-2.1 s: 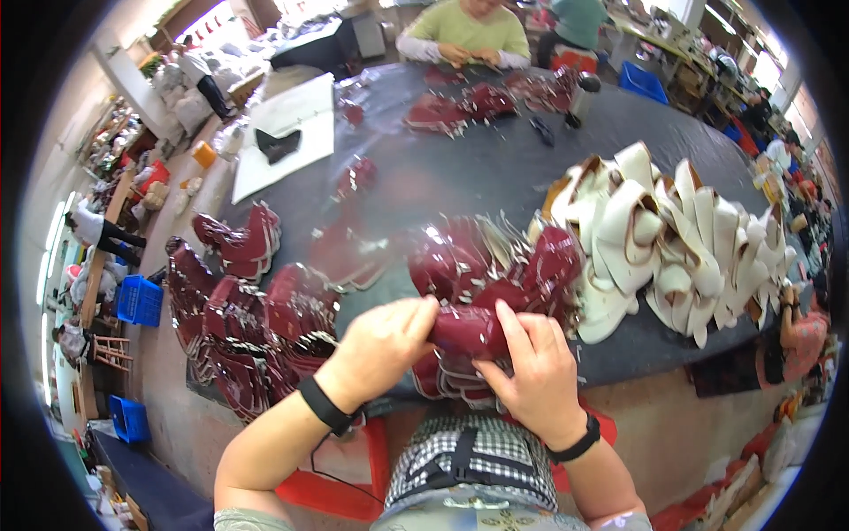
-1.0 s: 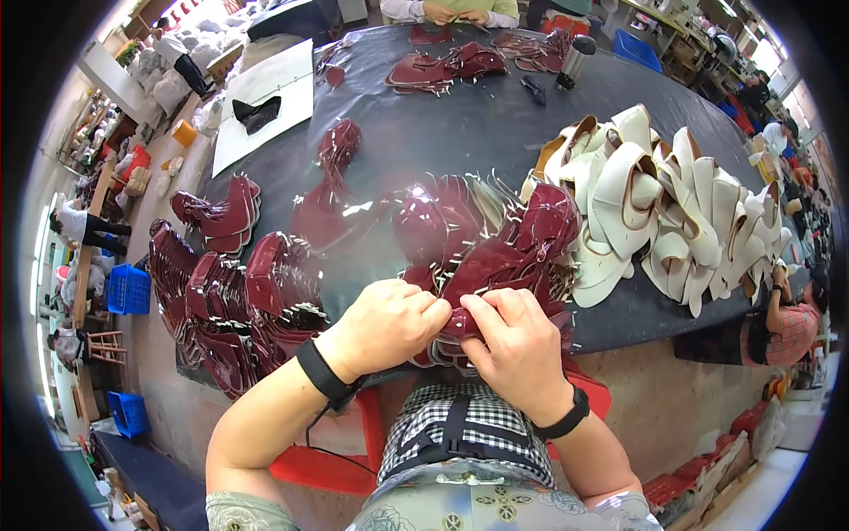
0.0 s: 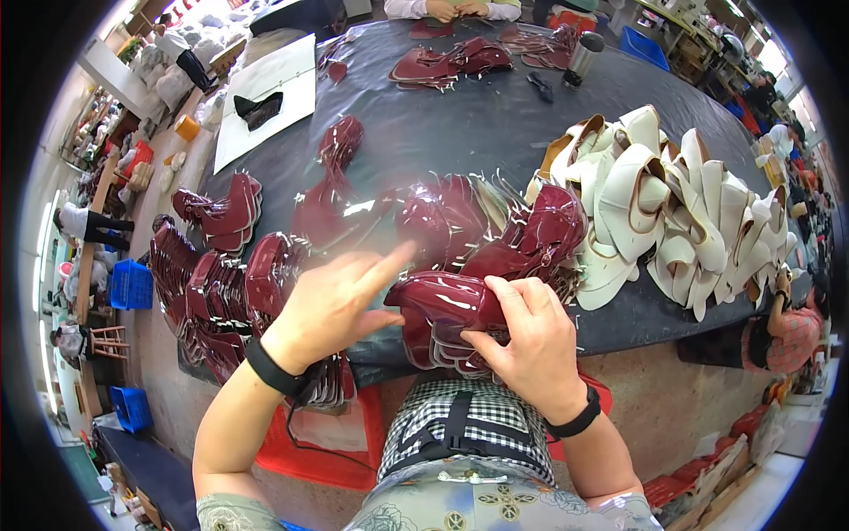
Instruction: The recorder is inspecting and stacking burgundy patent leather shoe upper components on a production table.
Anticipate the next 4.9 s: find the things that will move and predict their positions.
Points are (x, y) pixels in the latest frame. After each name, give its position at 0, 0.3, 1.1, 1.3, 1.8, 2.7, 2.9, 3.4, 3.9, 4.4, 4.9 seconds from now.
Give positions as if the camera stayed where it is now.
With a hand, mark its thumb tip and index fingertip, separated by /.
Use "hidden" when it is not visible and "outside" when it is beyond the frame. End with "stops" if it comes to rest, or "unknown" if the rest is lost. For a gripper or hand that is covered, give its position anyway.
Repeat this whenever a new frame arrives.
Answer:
burgundy patent leather shoe upper: (448, 300) (449, 298) (462, 317) (458, 323) (417, 236) (307, 163) (321, 159) (332, 174) stops
left hand: (398, 315)/(405, 253) (391, 314)/(399, 262) (418, 347)/(450, 280) (407, 346)/(441, 302) (412, 273)/(432, 239) (293, 131)/(302, 132) (315, 126)/(323, 128) (323, 131)/(316, 130) (335, 125)/(319, 105) (470, 287)/(480, 261) (85, 266)/(171, 370)
right hand: (473, 337)/(492, 280) (475, 337)/(498, 281) (473, 351)/(489, 297) (456, 356)/(473, 306) (407, 296)/(454, 212) (444, 305)/(441, 283) (448, 299)/(447, 279) (448, 299)/(449, 279) (448, 293)/(446, 269) (546, 253)/(580, 240) (542, 254)/(547, 235)

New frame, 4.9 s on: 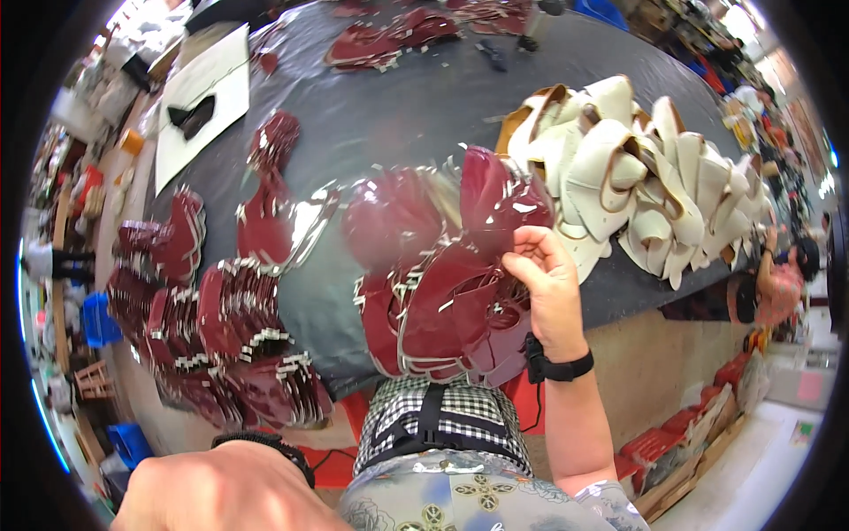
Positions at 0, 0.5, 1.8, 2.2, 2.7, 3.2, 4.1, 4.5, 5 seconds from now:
burgundy patent leather shoe upper: (486, 232) (465, 308) (417, 375) (398, 392) (404, 362) (407, 395) (399, 370) (387, 370) (401, 328)
right hand: (506, 256)/(511, 234) (554, 330)/(535, 305) (446, 409)/(459, 324) (434, 420)/(444, 340) (430, 404)/(450, 343) (426, 422)/(440, 358) (429, 389)/(425, 344) (418, 387)/(410, 340) (404, 359)/(418, 299)

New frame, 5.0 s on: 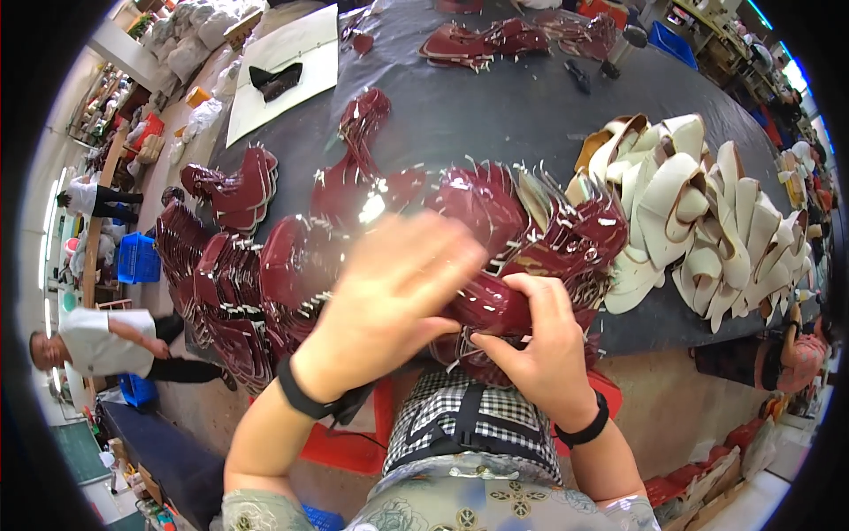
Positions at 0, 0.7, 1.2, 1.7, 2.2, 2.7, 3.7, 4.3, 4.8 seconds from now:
burgundy patent leather shoe upper: (488, 304) (336, 90) (348, 119) (356, 145) stops
burgundy patent leather shoe upper: (577, 239) (577, 239) (577, 239) (577, 239) (587, 252) (528, 204) (503, 323) (505, 344) (488, 333)
left hand: (438, 316)/(446, 252) (296, 77)/(323, 74) (337, 89)/(347, 95) (359, 110)/(348, 96) (421, 134)/(420, 110) (492, 226)/(482, 167) (439, 335)/(463, 304) (475, 365)/(496, 329) (439, 365)/(465, 305)
right hand: (481, 338)/(508, 279) (482, 303)/(497, 243) (492, 305)/(497, 264) (527, 296)/(537, 261) (596, 260)/(628, 253) (564, 264)/(577, 218) (505, 358)/(531, 293) (511, 370)/(522, 324) (511, 368)/(528, 316)

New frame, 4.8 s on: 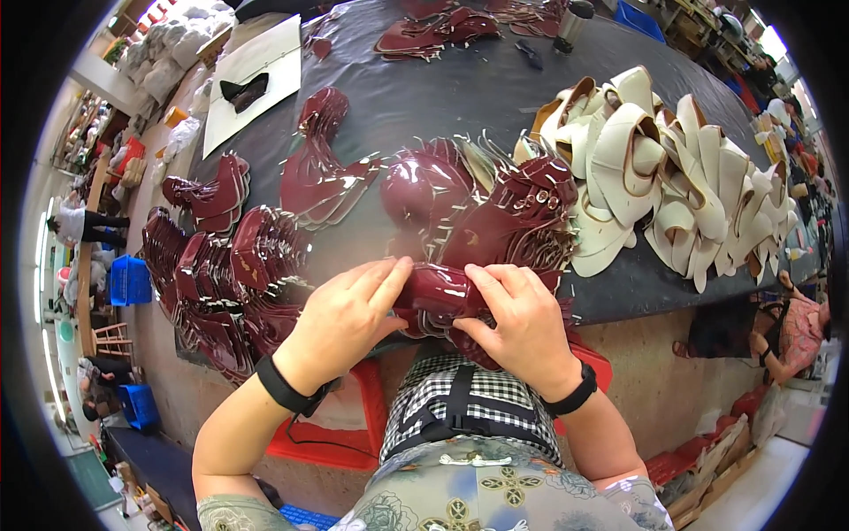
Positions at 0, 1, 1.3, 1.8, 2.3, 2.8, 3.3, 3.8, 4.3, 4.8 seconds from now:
burgundy patent leather shoe upper: (438, 292) (440, 315) (433, 255) (177, 96) (207, 25) (301, 96) (313, 98) (329, 106) stops
left hand: (393, 327)/(407, 261) (409, 335)/(423, 299) (370, 282)/(353, 228) (269, 144)/(307, 133) (206, 77)/(232, 60) (296, 105)/(305, 108) (311, 100)/(292, 94) (326, 121)/(307, 101) (353, 111)/(360, 105) (408, 272)/(416, 259)
right hand: (465, 326)/(472, 269) (450, 339)/(448, 290) (452, 312)/(481, 245) (444, 271)/(487, 174) (445, 260)/(440, 222) (445, 246)/(441, 215) (441, 239)/(440, 211) (449, 250)/(449, 221) (572, 225)/(598, 211) (561, 198)/(564, 214)

